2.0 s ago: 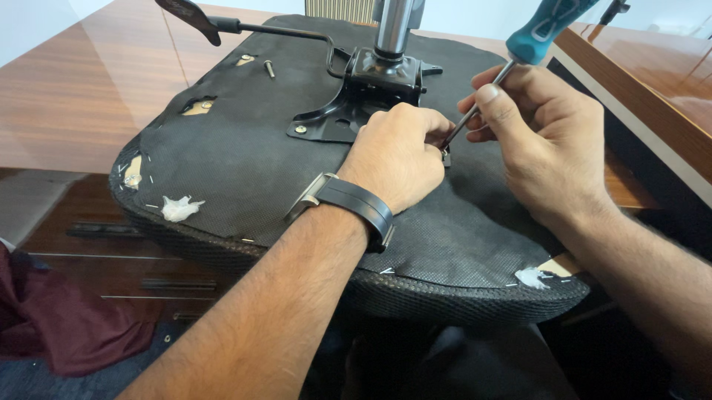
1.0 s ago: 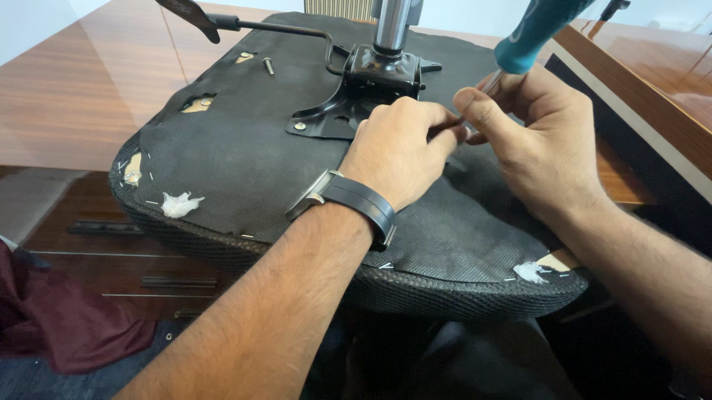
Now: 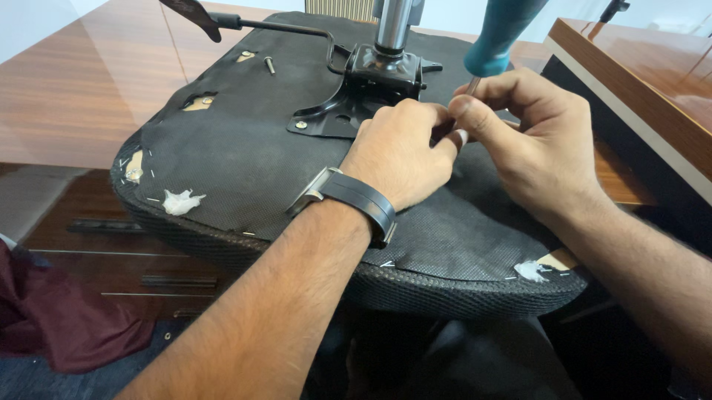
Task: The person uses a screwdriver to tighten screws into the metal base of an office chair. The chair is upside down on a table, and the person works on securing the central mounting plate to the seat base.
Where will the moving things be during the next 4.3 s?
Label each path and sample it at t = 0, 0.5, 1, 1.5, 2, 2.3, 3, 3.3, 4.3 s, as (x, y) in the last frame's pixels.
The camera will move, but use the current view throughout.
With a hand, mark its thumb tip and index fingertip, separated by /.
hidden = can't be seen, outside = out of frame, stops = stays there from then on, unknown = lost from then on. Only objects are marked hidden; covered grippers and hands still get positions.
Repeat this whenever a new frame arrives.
teal-handled screwdriver: (488, 56) (494, 44) (513, 45) (510, 44) (505, 47) (505, 47) (518, 55) (508, 48) (510, 52)
left hand: (456, 139)/(451, 133) (440, 139)/(450, 137) (433, 139)/(449, 126) (438, 129)/(453, 122) (444, 132)/(453, 130) (435, 123)/(455, 112) (444, 133)/(455, 133) (438, 127)/(452, 124) (434, 130)/(451, 125)
right hand: (464, 109)/(462, 105) (474, 98)/(459, 93) (469, 97)/(476, 102) (484, 93)/(468, 93) (489, 93)/(468, 81) (479, 96)/(476, 95) (497, 98)/(467, 86) (484, 97)/(468, 94) (485, 92)/(479, 100)

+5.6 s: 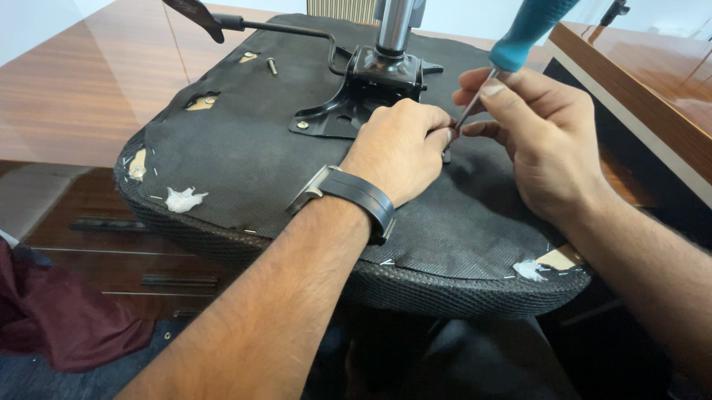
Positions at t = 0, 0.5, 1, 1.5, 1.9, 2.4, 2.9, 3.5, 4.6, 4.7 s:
teal-handled screwdriver: (510, 53) (514, 54) (516, 60) (506, 55) (503, 53) (515, 53) (508, 105) (483, 119) (425, 110) (421, 114)
left hand: (449, 130)/(454, 131) (453, 144)/(453, 124) (442, 139)/(454, 137) (446, 138)/(452, 132) (443, 138)/(453, 133) (434, 125)/(449, 117) (382, 111)/(364, 66) (405, 114)/(421, 94) (384, 111)/(387, 98) (377, 111)/(377, 76)
right hand: (490, 92)/(467, 86) (481, 93)/(485, 99) (497, 103)/(471, 89) (481, 95)/(466, 93) (476, 95)/(467, 102) (480, 89)/(471, 85) (462, 113)/(469, 101) (438, 131)/(447, 121) (405, 145)/(417, 100) (408, 145)/(414, 104)

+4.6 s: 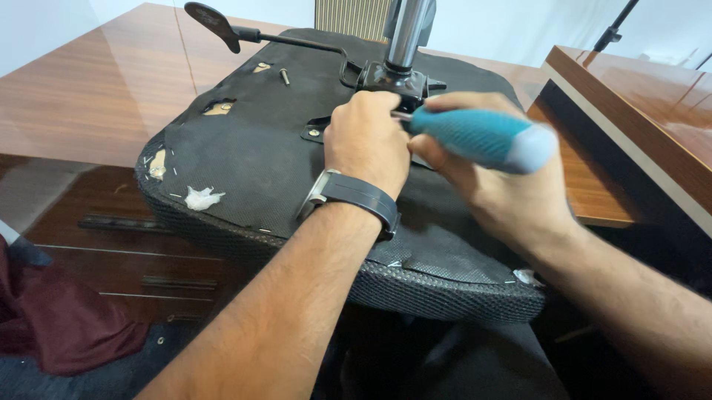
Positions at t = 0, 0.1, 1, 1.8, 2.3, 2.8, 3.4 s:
teal-handled screwdriver: (438, 126) (433, 129) (423, 180) stops
left hand: (396, 124)/(399, 112) (390, 124)/(391, 91) (443, 120)/(389, 43) (438, 142)/(373, 40) (438, 143)/(373, 34) (437, 144)/(371, 34) (440, 150)/(372, 39)
right hand: (419, 158)/(431, 116) (420, 158)/(427, 119) (449, 138)/(499, 43) (470, 130)/(510, 47) (473, 128)/(516, 46) (471, 129)/(512, 49) (473, 127)/(506, 52)

